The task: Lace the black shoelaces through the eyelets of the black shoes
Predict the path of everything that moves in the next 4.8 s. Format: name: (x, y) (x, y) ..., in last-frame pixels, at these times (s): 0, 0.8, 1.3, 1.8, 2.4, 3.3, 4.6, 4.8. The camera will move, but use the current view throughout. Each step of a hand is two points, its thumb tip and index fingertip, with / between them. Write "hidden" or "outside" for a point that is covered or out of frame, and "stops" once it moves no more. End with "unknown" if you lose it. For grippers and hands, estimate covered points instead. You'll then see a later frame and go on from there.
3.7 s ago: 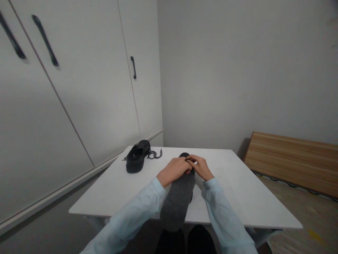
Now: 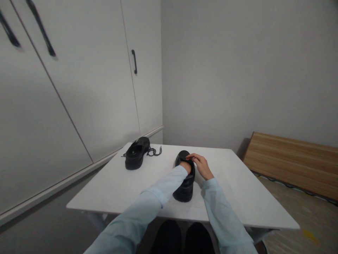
right hand: (193, 159)/(186, 157) (192, 159)/(185, 158) (191, 158)/(185, 159) (191, 158)/(185, 159) (192, 158)/(185, 159) (192, 158)/(185, 160) (187, 160)/(183, 161) (186, 161)/(181, 160)

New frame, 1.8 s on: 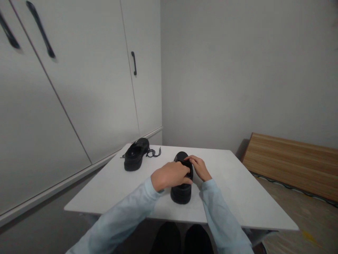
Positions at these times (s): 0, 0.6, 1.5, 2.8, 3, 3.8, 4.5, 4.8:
left hand: (191, 182)/(187, 177) (184, 198)/(186, 183) (184, 198)/(179, 186) (186, 193)/(181, 188) (181, 161)/(181, 164) (165, 157)/(166, 154) (171, 164)/(171, 161) (169, 162)/(170, 163)
right hand: (190, 160)/(184, 161) (191, 159)/(184, 160) (190, 159)/(184, 161) (186, 161)/(181, 162) (184, 162)/(180, 161) (187, 167)/(179, 165) (183, 165)/(180, 164) (180, 163)/(179, 157)

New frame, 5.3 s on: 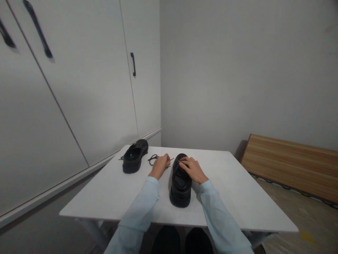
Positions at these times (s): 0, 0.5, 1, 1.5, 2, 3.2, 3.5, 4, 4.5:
black shoelace: (155, 160) (155, 162) (155, 162) (155, 162) (156, 162) (158, 163) (160, 163) stops
left hand: (169, 161)/(170, 160) (173, 160)/(174, 161) (173, 160)/(173, 161) (173, 159)/(174, 160) (175, 160)/(175, 160) (178, 156)/(181, 156) (179, 157)/(181, 158) stops
right hand: (180, 163)/(177, 163) (181, 164)/(178, 166) (181, 165)/(178, 166) (181, 166)/(177, 162) (181, 164)/(177, 162) (181, 158)/(181, 160) (185, 156)/(183, 158) (183, 157)/(184, 158) (185, 160)/(187, 159)

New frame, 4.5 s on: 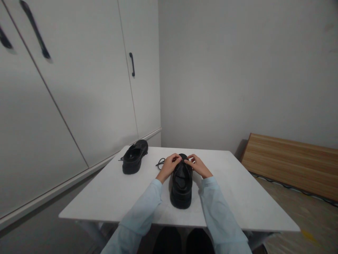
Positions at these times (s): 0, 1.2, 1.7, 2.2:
left hand: (181, 158)/(181, 161) (188, 164)/(188, 163) stops
right hand: (186, 160)/(187, 159) (192, 162)/(192, 162) (189, 161)/(192, 164) (189, 163)/(193, 165)

